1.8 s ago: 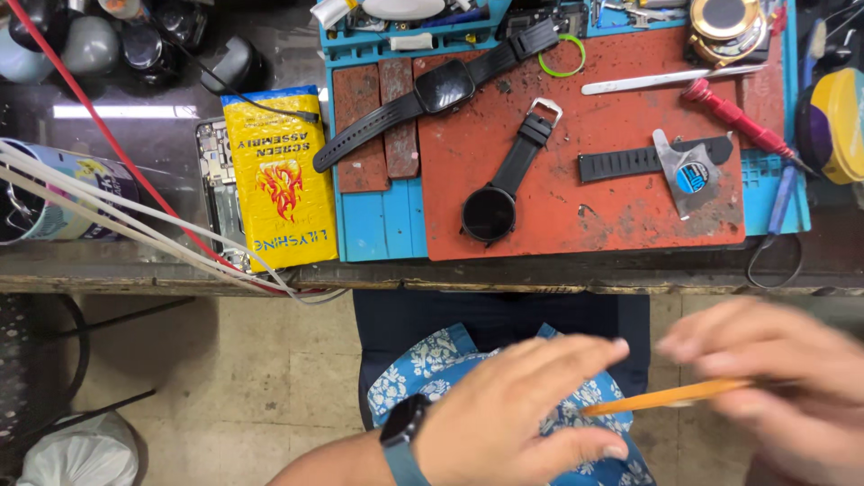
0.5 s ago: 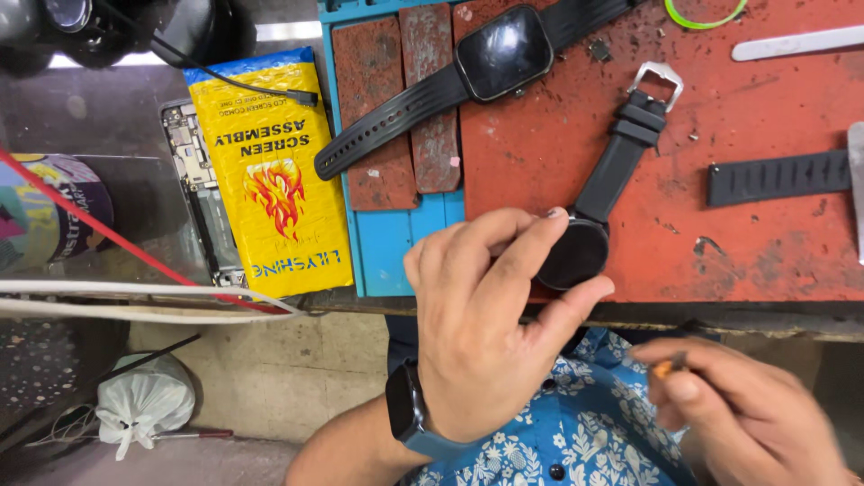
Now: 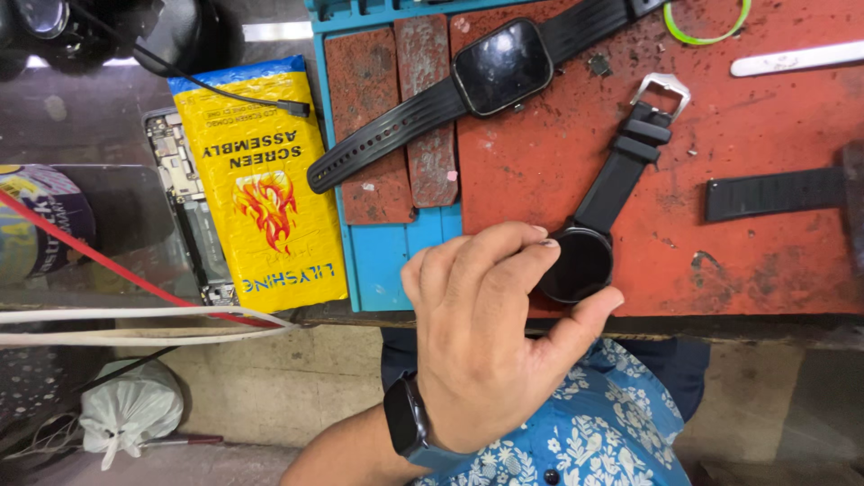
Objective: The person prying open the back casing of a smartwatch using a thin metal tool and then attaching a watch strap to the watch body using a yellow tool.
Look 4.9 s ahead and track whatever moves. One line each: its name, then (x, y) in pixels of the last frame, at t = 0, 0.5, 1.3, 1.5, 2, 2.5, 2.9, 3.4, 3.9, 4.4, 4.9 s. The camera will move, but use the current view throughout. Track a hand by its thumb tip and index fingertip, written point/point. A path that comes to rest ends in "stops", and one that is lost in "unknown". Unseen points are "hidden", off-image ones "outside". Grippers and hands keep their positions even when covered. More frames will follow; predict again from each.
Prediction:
round black smartwatch with buckle strap: (586, 246) (590, 251) (590, 251) (590, 251) (590, 251) (590, 251) (590, 251) (599, 258) stops
thin metal pry tool with blue sticker: (856, 196) outside outside outside outside outside (717, 429) (624, 338) (592, 323) (553, 314) (523, 310)
yellow-orange utility knife: (791, 219) outside stops
left hand: (607, 301)/(548, 250) (603, 304)/(548, 237) (626, 447)/(643, 422) (641, 465)/(630, 446) (642, 455)/(645, 460) (641, 437)/(659, 412) (621, 353)/(569, 268) (605, 315)/(559, 243) (614, 318)/(561, 263) stops
right hand: (823, 257)/(831, 236) (826, 224)/(831, 204) (723, 440)/(687, 383) (697, 437)/(688, 388) (691, 409)/(694, 346) (691, 414)/(690, 360) (725, 325)/(731, 291) (670, 285)/(674, 244) (662, 280)/(670, 255) (654, 285)/(670, 268) (648, 286)/(665, 253)

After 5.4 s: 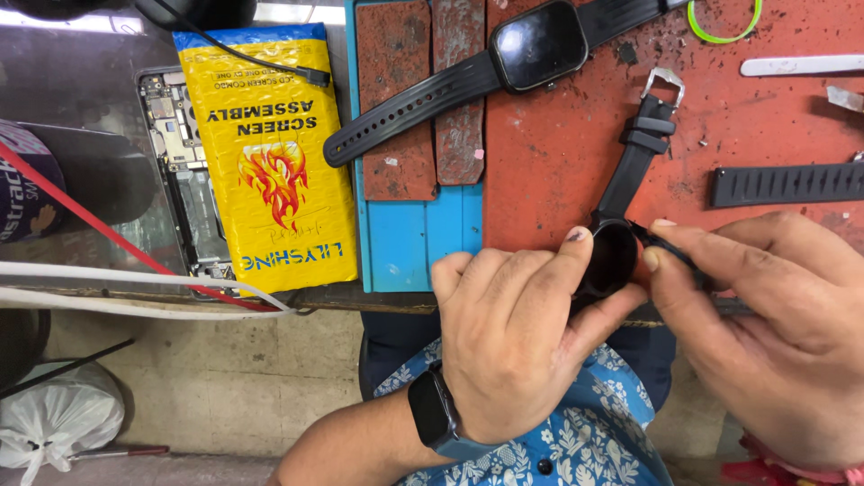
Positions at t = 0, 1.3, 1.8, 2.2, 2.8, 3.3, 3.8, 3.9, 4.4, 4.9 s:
thin metal pry tool with blue sticker: (661, 243) (631, 232) (622, 231) (612, 230) (606, 231) (621, 232) (632, 237) (634, 238) (648, 247) (657, 252)
left hand: (632, 296)/(584, 235) (627, 298)/(577, 228) (622, 299)/(574, 225) (622, 298)/(575, 220) (616, 295)/(574, 219) (621, 294)/(572, 224) (628, 298)/(573, 229) (630, 298)/(572, 230) (637, 305)/(576, 242) (649, 328)/(581, 252)
right hand: (654, 272)/(663, 235) (658, 246)/(652, 211) (654, 242)/(641, 204) (652, 242)/(632, 204) (667, 260)/(626, 203) (658, 248)/(643, 201) (656, 249)/(651, 209) (660, 250)/(655, 209) (662, 255)/(662, 214) (660, 257)/(666, 225)

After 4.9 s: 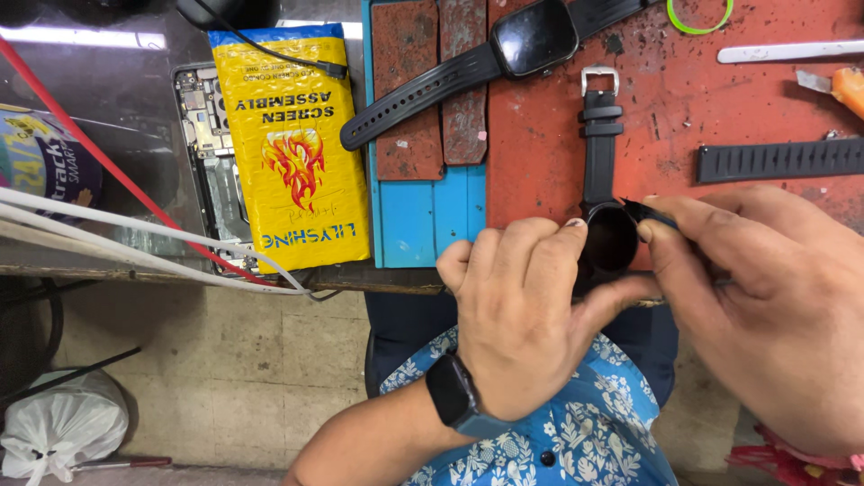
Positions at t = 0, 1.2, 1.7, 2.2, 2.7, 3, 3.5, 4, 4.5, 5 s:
round black smartwatch with buckle strap: (606, 219) (611, 225) (617, 200) (638, 203) (628, 195) (614, 196) stops
thin metal pry tool with blue sticker: (649, 216) (715, 236) (689, 232) (729, 178) (721, 160) stops
yellow-orange utility knife: (846, 89) (846, 89) (846, 89) (846, 89) (843, 111) (836, 109) (676, 322) (638, 389) (620, 389) (622, 383)
left hand: (647, 294)/(582, 223) (637, 298)/(592, 198) (631, 280)/(630, 197) (633, 274)/(639, 173) (610, 264)/(615, 187) (507, 355)/(525, 343) (662, 419)/(653, 308) (667, 435)/(685, 401) (652, 434)/(665, 416) (629, 413)/(654, 363)
right hand: (655, 230)/(658, 200) (713, 246)/(714, 233) (693, 246)/(692, 206) (718, 211)/(774, 141) (850, 135)/outside (854, 109)/outside (752, 350)/(724, 314) (694, 405)/(643, 400) (661, 407)/(654, 440) (655, 411)/(619, 418)

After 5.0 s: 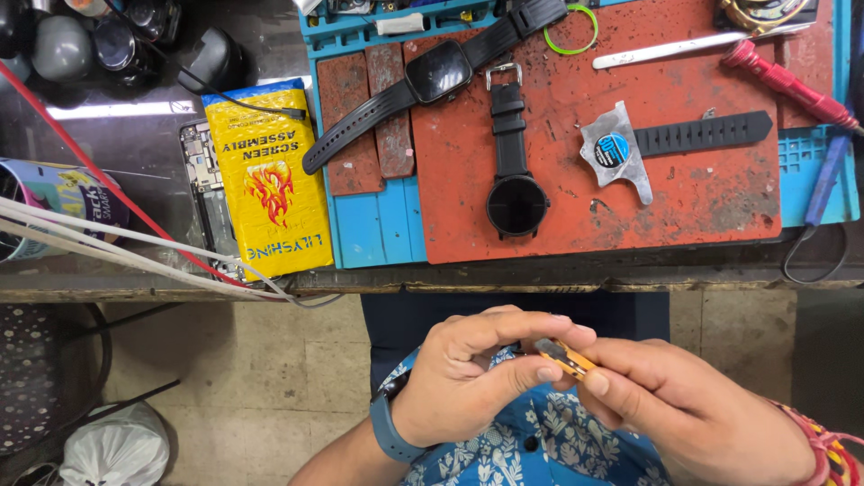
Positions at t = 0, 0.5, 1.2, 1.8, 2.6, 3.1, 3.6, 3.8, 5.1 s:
round black smartwatch with buckle strap: (516, 189) (516, 189) (517, 208) (519, 212) (517, 222) (519, 224) (520, 225) (520, 226) (507, 225)
yellow-orange utility knife: (575, 363) (594, 317) (584, 222) (568, 232) (551, 235) (553, 240) (556, 240) (557, 243) (548, 238)
left hand: (548, 370)/(565, 325) (541, 307)/(521, 242) (538, 240)/(499, 190) (548, 231)/(498, 180) (537, 239)/(504, 199) (536, 242)/(504, 203) (537, 246)/(505, 202) (539, 241)/(505, 202) (538, 231)/(485, 204)
right hand: (592, 379)/(567, 391) (608, 335)/(583, 340) (591, 237)/(591, 236) (564, 248)/(586, 243) (548, 244)/(574, 241) (551, 250)/(585, 255) (554, 257)/(596, 262) (556, 259)/(592, 261) (548, 245)/(586, 255)

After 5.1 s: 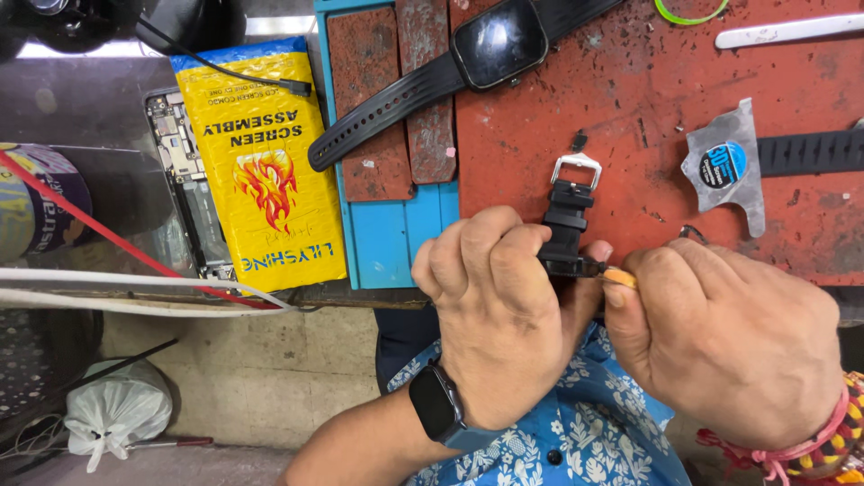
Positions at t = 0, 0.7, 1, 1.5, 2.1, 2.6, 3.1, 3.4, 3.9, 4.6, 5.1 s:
round black smartwatch with buckle strap: (564, 251) (561, 250) (562, 247) (562, 256) (588, 257) (598, 275) (613, 274) (604, 272) (598, 254) (594, 256) (574, 260)
yellow-orange utility knife: (620, 277) (611, 282) (612, 277) (602, 263) (672, 223) (662, 240) (687, 226) (687, 267) (667, 264) (687, 421) (684, 285)
left hand: (603, 259)/(542, 229) (595, 258)/(541, 228) (594, 256)/(544, 225) (594, 260)/(551, 191) (631, 278)/(583, 166) (656, 301)/(594, 200) (655, 312)/(626, 180) (620, 319)/(613, 191) (554, 287)/(562, 161) (562, 293)/(617, 156) (584, 269)/(596, 237)
right hand: (613, 277)/(664, 295) (603, 285)/(656, 302) (602, 282)/(659, 300) (592, 275)/(640, 281) (659, 248)/(673, 247) (667, 253)/(672, 257) (687, 253)/(679, 223) (657, 283)/(663, 235) (604, 306)/(610, 168) (617, 365)/(586, 326) (628, 298)/(642, 233)

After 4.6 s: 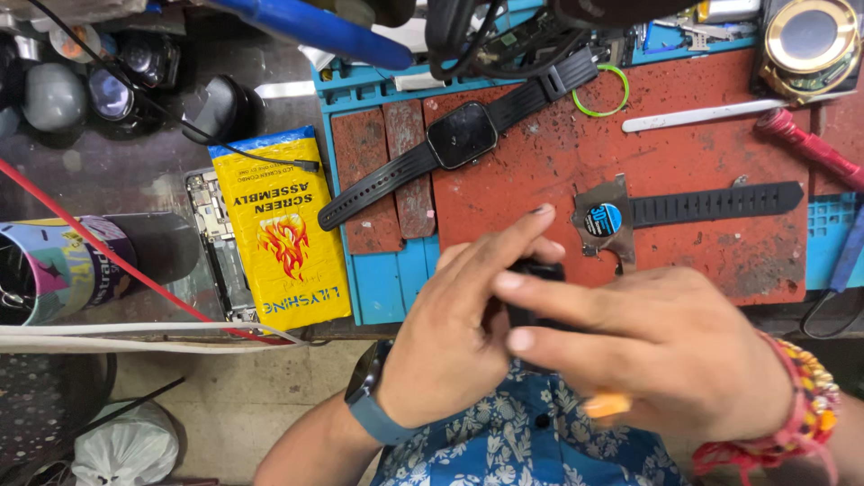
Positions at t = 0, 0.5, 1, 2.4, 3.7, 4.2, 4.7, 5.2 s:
round black smartwatch with buckle strap: (537, 281) (529, 284) (517, 289) (482, 274) (482, 296) (482, 297) (480, 291) (472, 274)
yellow-orange utility knife: (607, 404) (616, 302) (603, 344) (592, 325) (574, 335) (572, 339) stops
left hand: (520, 311)/(544, 207) (534, 291)/(540, 265) (508, 268)/(554, 305) (501, 280)/(526, 300) (517, 287)/(528, 307) (520, 285)/(528, 305) (512, 279)/(530, 312) (496, 266)/(519, 304)
right hand: (562, 367)/(528, 333) (575, 313)/(582, 260) (558, 336)/(570, 296) (593, 351)/(600, 313) (570, 348)/(598, 343) (565, 352)/(593, 350) (574, 364)/(592, 360) (571, 364)/(588, 356)

